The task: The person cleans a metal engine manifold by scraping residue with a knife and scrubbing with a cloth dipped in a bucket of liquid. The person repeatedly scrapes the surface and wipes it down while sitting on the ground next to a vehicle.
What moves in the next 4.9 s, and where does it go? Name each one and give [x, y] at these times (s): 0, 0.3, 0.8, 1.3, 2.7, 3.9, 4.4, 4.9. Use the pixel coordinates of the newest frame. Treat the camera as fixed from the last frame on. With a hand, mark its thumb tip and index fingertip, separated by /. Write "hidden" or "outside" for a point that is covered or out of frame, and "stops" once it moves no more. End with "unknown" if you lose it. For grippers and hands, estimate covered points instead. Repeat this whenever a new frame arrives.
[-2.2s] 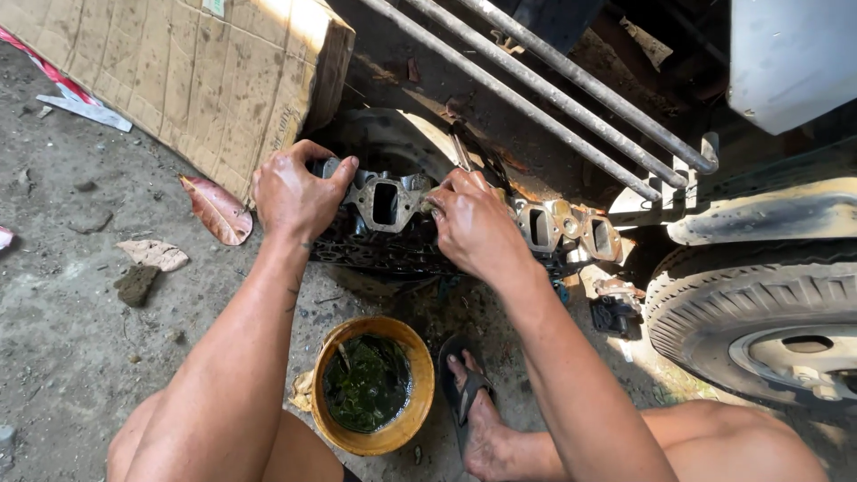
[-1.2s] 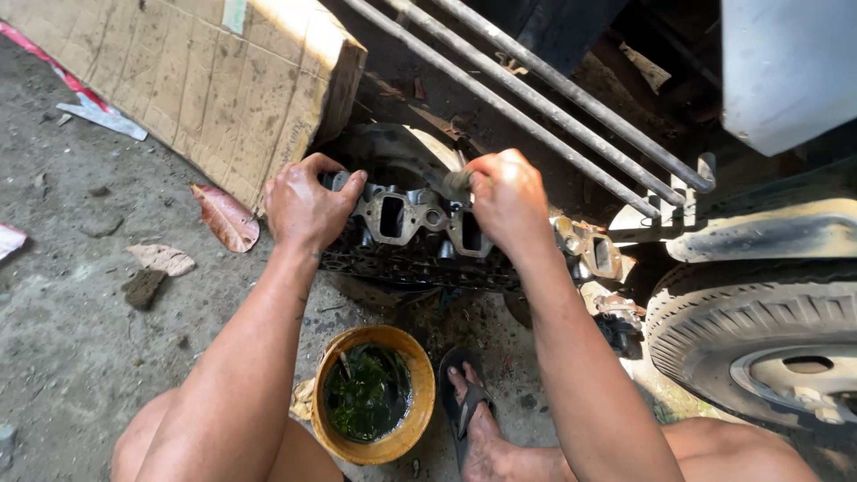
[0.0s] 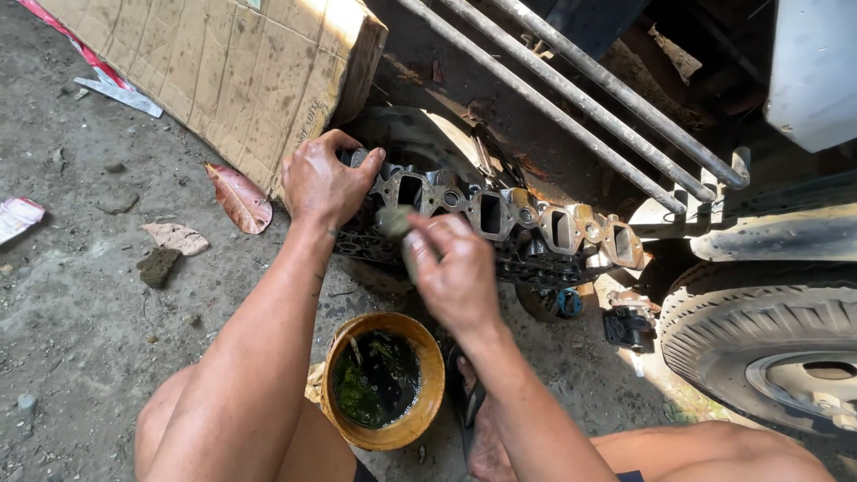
olive-grey scrubbing cloth: [394, 221] [444, 161] [430, 161] [404, 198] [393, 114] [396, 103] [375, 153] [400, 166]
left hand: [381, 149]/[361, 147] [379, 147]/[363, 147] [361, 137]/[360, 161] [354, 125]/[349, 165] [321, 134]/[337, 120] stops
right hand: [418, 231]/[414, 218] [447, 180]/[446, 168] [433, 191]/[429, 173] [423, 214]/[417, 194] [400, 144]/[392, 121] [404, 123]/[390, 100] [372, 143]/[362, 129] [379, 147]/[384, 145]

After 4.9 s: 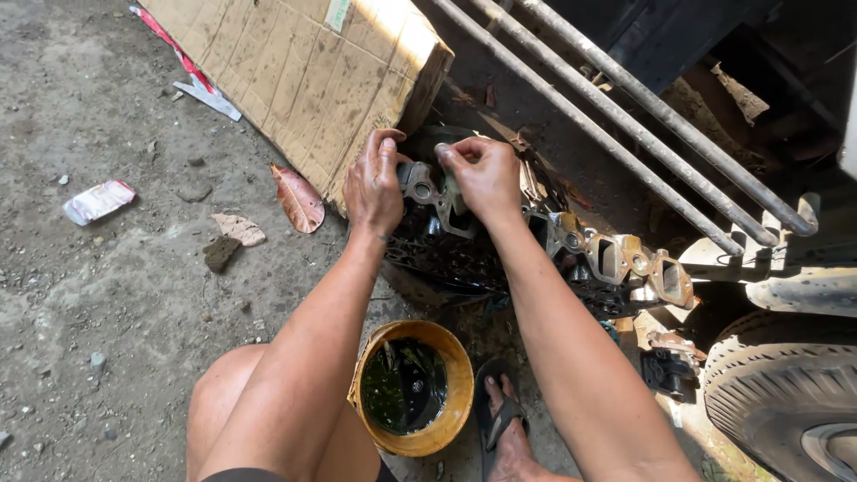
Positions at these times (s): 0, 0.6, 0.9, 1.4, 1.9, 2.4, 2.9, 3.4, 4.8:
olive-grey scrubbing cloth: [453, 181] [456, 198] [406, 394] hidden hidden hidden hidden hidden [419, 414]
left hand: [387, 144]/[405, 136] [399, 153]/[394, 172] [394, 154]/[392, 172] [395, 146]/[390, 165] [392, 145]/[389, 166] [389, 148]/[391, 167] [385, 149]/[377, 171] [386, 147]/[368, 178] [381, 155]/[376, 168]
right hand: [436, 162]/[440, 160] [452, 192]/[445, 174] [416, 390]/[403, 383] [394, 413]/[392, 403] [403, 411]/[402, 404] [403, 391]/[401, 367] [423, 381]/[405, 363] [414, 370]/[405, 368] [399, 398]/[402, 384]

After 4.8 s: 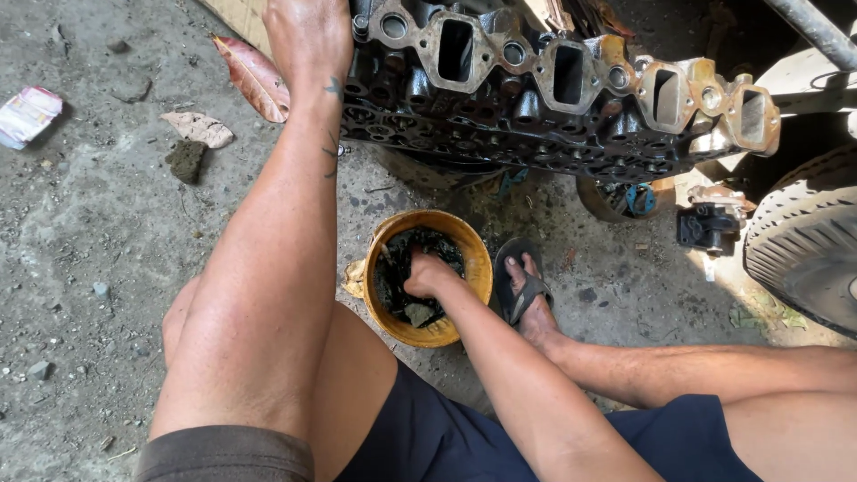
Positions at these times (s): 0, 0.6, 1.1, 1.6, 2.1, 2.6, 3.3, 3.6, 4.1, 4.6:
small dark rectangular scrubbing block: hidden [415, 242] [430, 264] [434, 257] [428, 260] [445, 250] [653, 86] [601, 108] [603, 94] [613, 85]
right hand: [411, 289]/[414, 274] [408, 263]/[425, 230] [429, 275]/[430, 235] [428, 269]/[424, 234] [423, 267]/[427, 239] [445, 260]/[438, 252] [650, 101]/[656, 62] [619, 120]/[594, 88] [621, 115]/[587, 95] [636, 120]/[598, 89]

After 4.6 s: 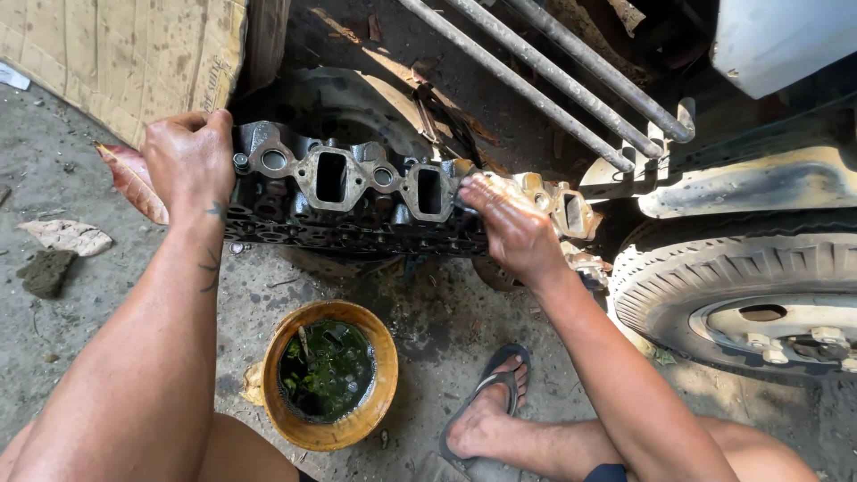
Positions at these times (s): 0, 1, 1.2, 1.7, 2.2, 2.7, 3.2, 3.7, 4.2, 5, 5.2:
small dark rectangular scrubbing block: [469, 198] [462, 195] [464, 187] [467, 191] [472, 202] [457, 203] [457, 196] [458, 188] [458, 179] [469, 175] [469, 176]
left hand: [216, 122]/[217, 151] [216, 120]/[217, 147] [217, 121]/[216, 146] [216, 119]/[217, 145] [215, 119]/[220, 141] [216, 120]/[217, 148] [215, 121]/[219, 138] [220, 121]/[226, 130] [219, 119]/[221, 137] stops
right hand: [493, 222]/[455, 203] [477, 208]/[453, 186] [479, 208]/[454, 187] [482, 212]/[455, 194] [481, 232]/[458, 211] [441, 221]/[451, 197] [409, 234]/[447, 176] [410, 229]/[445, 173] [412, 249]/[447, 190] [404, 238]/[448, 180] [403, 232]/[447, 173]

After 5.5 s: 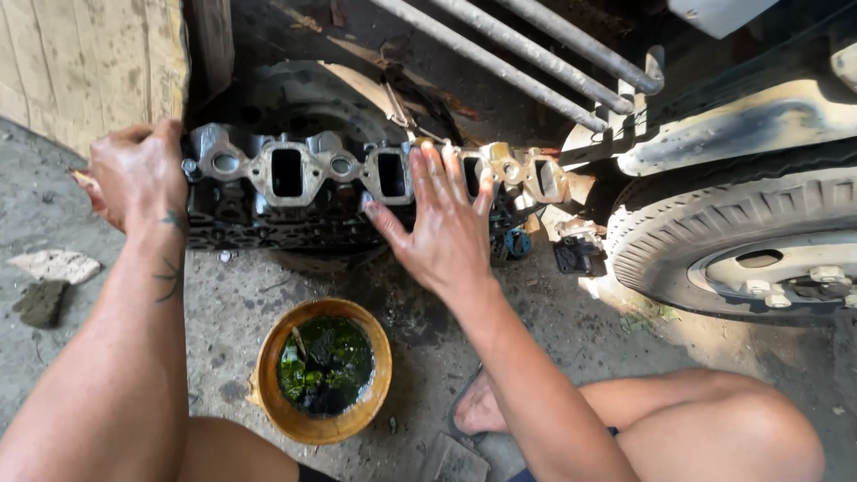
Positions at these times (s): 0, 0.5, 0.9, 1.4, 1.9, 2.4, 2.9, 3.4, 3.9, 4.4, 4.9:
small dark rectangular scrubbing block: [426, 159] [427, 161] [427, 164] [429, 167] [432, 170] [424, 170] [407, 227] [413, 219] [411, 216] [388, 216] [415, 213]
left hand: [174, 125]/[172, 129] [178, 129]/[179, 140] [176, 126]/[178, 138] [182, 125]/[175, 129] [176, 126]/[170, 128] [175, 125]/[179, 149] [178, 125]/[180, 152] [173, 125]/[184, 144] [179, 124]/[181, 155] stops
right hand: [366, 214]/[414, 152] [369, 221]/[416, 156] [363, 226]/[414, 159] [367, 221]/[413, 156] [368, 234]/[411, 170] [357, 244]/[409, 172] [389, 229]/[396, 196] [409, 216]/[399, 197] [413, 220]/[398, 192] [411, 223]/[389, 194] [424, 223]/[399, 191]

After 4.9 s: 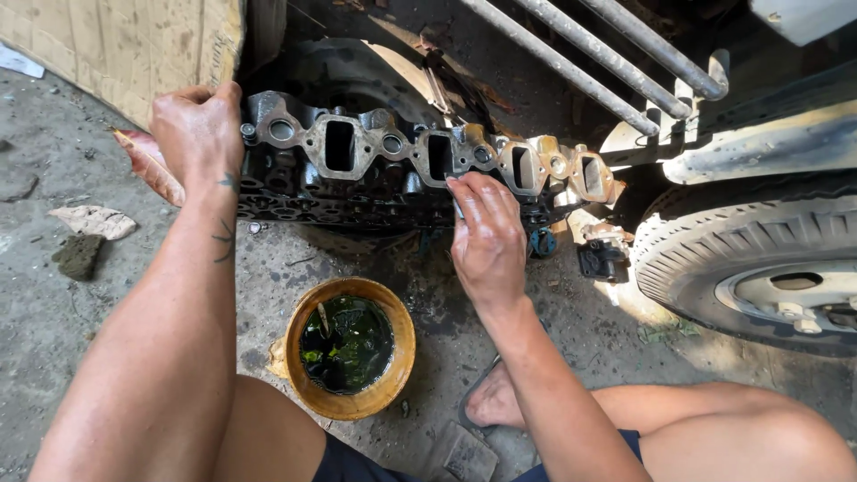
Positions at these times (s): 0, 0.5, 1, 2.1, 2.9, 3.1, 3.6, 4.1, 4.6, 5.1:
small dark rectangular scrubbing block: [458, 202] [452, 196] [442, 172] hidden hidden hidden hidden [493, 148] [431, 167] [448, 145]
left hand: [228, 91]/[224, 122] [228, 91]/[231, 123] [227, 94]/[230, 118] [236, 91]/[238, 116] [230, 94]/[236, 115] [225, 88]/[229, 112] [229, 93]/[229, 113] [226, 89]/[235, 102] stops
right hand: [466, 212]/[445, 178] [459, 208]/[439, 178] [395, 222]/[420, 158] [368, 215]/[413, 143] [370, 219]/[410, 148] [373, 225]/[416, 151] [368, 215]/[422, 143] [474, 139]/[463, 126] [445, 156]/[412, 157] [468, 151]/[427, 132]

